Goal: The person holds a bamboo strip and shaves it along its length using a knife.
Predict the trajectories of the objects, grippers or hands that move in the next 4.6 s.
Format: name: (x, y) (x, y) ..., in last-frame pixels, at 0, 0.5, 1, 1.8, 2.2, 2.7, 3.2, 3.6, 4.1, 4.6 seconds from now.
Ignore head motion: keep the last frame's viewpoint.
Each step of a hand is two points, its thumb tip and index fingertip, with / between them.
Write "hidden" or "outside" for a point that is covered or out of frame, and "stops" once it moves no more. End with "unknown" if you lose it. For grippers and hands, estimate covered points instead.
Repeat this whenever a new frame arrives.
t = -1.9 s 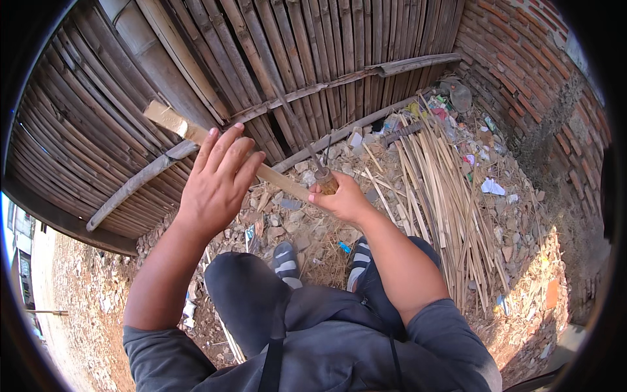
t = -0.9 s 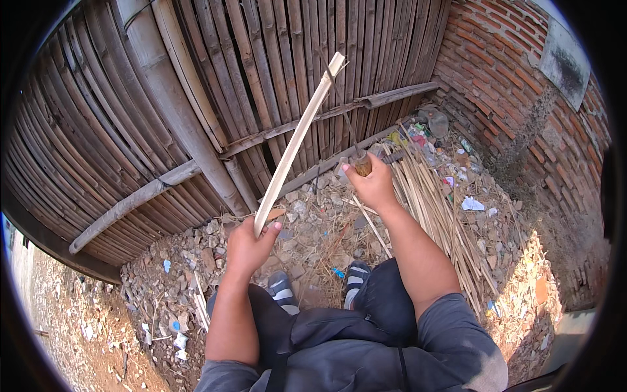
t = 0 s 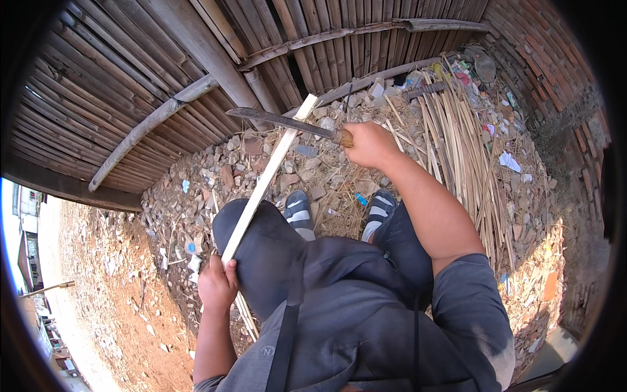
pale bamboo strip: (265, 182) (275, 190) (274, 186) (276, 179) (279, 178) (273, 180) (277, 167) (277, 169) (270, 170) (275, 164)
long knife with wooden handle: (296, 124) (309, 130) (312, 129) (292, 167) (294, 155) (283, 170) (278, 178) (286, 150) (281, 158) (300, 120)
left hand: (233, 260)/(221, 267) (239, 257)/(225, 267) (236, 254)/(224, 263) (236, 256)/(226, 263) (237, 254)/(227, 261) (237, 251)/(227, 259) (230, 244)/(226, 259) (230, 244)/(224, 257) (222, 242)/(221, 257) (225, 246)/(223, 259)
right hand: (347, 150)/(346, 138) (359, 150)/(357, 138) (358, 150)/(355, 137) (352, 160)/(344, 147) (353, 156)/(347, 144) (346, 164)/(340, 153) (343, 165)/(337, 154) (348, 157)/(343, 145) (345, 157)/(340, 142) (358, 143)/(360, 124)

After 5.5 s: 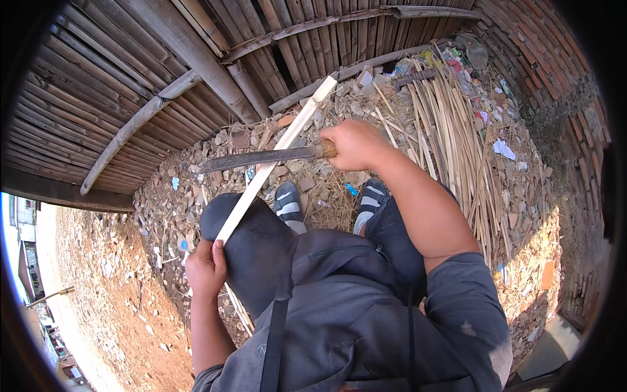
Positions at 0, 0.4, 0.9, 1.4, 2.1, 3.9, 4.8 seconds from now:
pale bamboo strip: (265, 170) (259, 165) (263, 160) (260, 159) (265, 166) (264, 185) (255, 173)
long knife with wooden handle: (272, 156) (267, 153) (280, 114) (294, 93) (299, 101) (270, 156) (270, 140)
left hand: (218, 240)/(214, 254) (218, 240)/(214, 252) (216, 241)/(213, 253) (215, 241)/(212, 252) (217, 241)/(211, 253) (219, 258)/(211, 261) (220, 248)/(214, 261)
right hand: (338, 154)/(334, 140) (331, 147)/(331, 134) (338, 134)/(339, 121) (338, 133)/(343, 121) (341, 134)/(343, 127) (326, 161)/(320, 147) (322, 154)/(321, 145)

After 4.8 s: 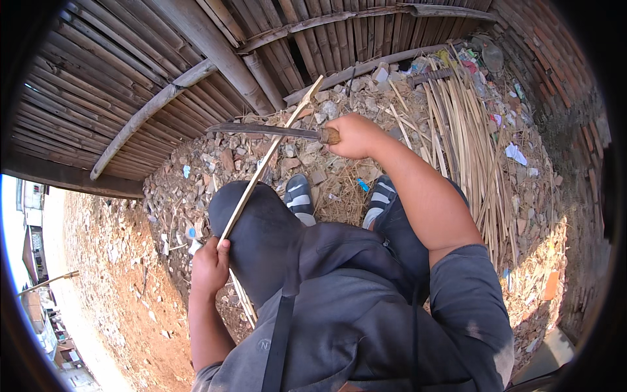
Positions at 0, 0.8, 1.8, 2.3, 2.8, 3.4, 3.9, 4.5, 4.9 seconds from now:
pale bamboo strip: (265, 164) (263, 157) (262, 165) (256, 152) (255, 154) (252, 167) (255, 170) stops
long knife with wooden handle: (280, 131) (261, 174) (270, 155) (270, 118) (284, 99) (263, 152) (268, 149) (266, 141) (284, 111)
left hand: (227, 238)/(220, 251) (227, 242)/(222, 255) (227, 239)/(223, 251) (225, 238)/(225, 252) (224, 240)/(223, 252) (224, 251)/(227, 267) (226, 259)/(227, 275) (229, 258)/(230, 275) (229, 256)/(232, 272)
right hand: (331, 147)/(330, 138) (322, 165)/(317, 154) (329, 159)/(328, 146) (326, 139)/(333, 127) (337, 132)/(338, 117) (320, 154)/(320, 139) (327, 154)/(322, 140) (326, 145)/(322, 131) (335, 134)/(335, 120)

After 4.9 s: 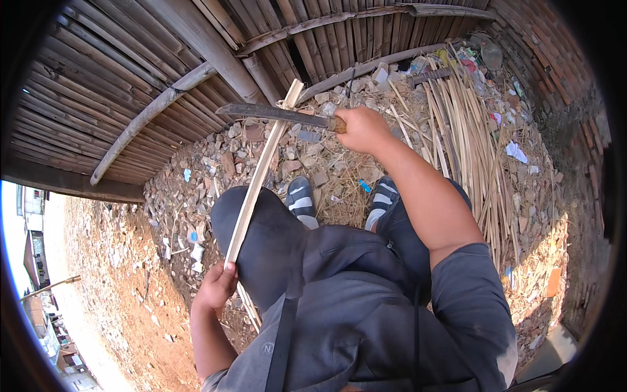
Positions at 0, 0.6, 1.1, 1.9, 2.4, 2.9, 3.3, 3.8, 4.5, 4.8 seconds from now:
long knife with wooden handle: (286, 115) (281, 113) (286, 109) (293, 110) (288, 107) (289, 106) (270, 145) (296, 111) (262, 158) (275, 140)
left hand: (232, 261)/(235, 276) (235, 262)/(236, 272) (236, 261)/(233, 270) (237, 261)/(233, 269) (235, 258)/(231, 267) (236, 256)/(234, 267) (236, 257)/(235, 268) (237, 255)/(233, 263) stops
right hand: (337, 137)/(337, 123) (329, 149)/(328, 136) (336, 141)/(333, 126) (340, 142)/(340, 126) (333, 140)/(339, 125) (326, 143)/(331, 130) (321, 161)/(325, 146) (339, 153)/(339, 141) (316, 170)/(315, 156) (324, 158)/(324, 146)

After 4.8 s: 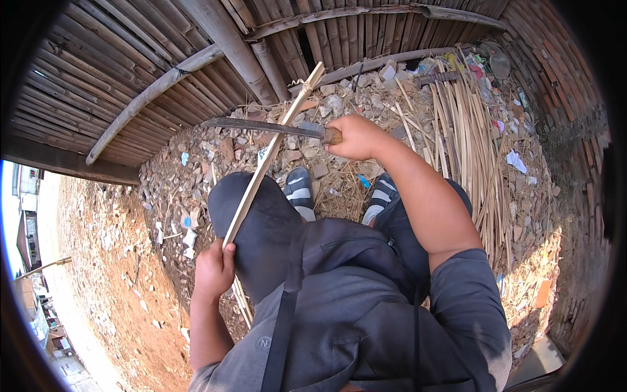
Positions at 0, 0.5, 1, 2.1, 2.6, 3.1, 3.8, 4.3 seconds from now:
pale bamboo strip: (266, 159) (265, 157) (266, 158) (257, 153) stops
long knife with wooden handle: (278, 128) (285, 118) (297, 91) (293, 97) (284, 110) (273, 117) (297, 90) (283, 102)
right hand: (327, 150)/(328, 137) (336, 143)/(333, 127) (337, 126)/(339, 110) (341, 132)/(338, 114) (335, 138)/(333, 126) (330, 140)/(327, 126) (342, 127)/(343, 117) (333, 136)/(333, 124)

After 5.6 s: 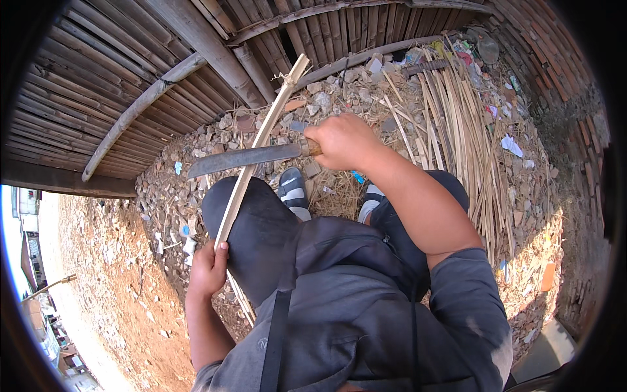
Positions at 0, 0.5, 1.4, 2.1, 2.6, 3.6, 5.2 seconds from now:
pale bamboo strip: (254, 152) (257, 152) (253, 150) (246, 165) (247, 158) (258, 160) (251, 164)
long knife with wooden handle: (261, 155) (260, 161) (286, 86) (260, 141) (280, 89) (286, 99) (262, 136)
left hand: (224, 242)/(223, 256) (226, 243)/(223, 256) (224, 241)/(223, 252) (223, 257)/(218, 263) (220, 253)/(217, 261) (218, 247)/(213, 258) (220, 254)/(212, 263)
right hand: (320, 154)/(320, 143) (318, 147)/(318, 134) (334, 122)/(334, 105) (322, 149)/(319, 135) (335, 122)/(333, 103) (342, 127)/(339, 111) (324, 145)/(325, 125)

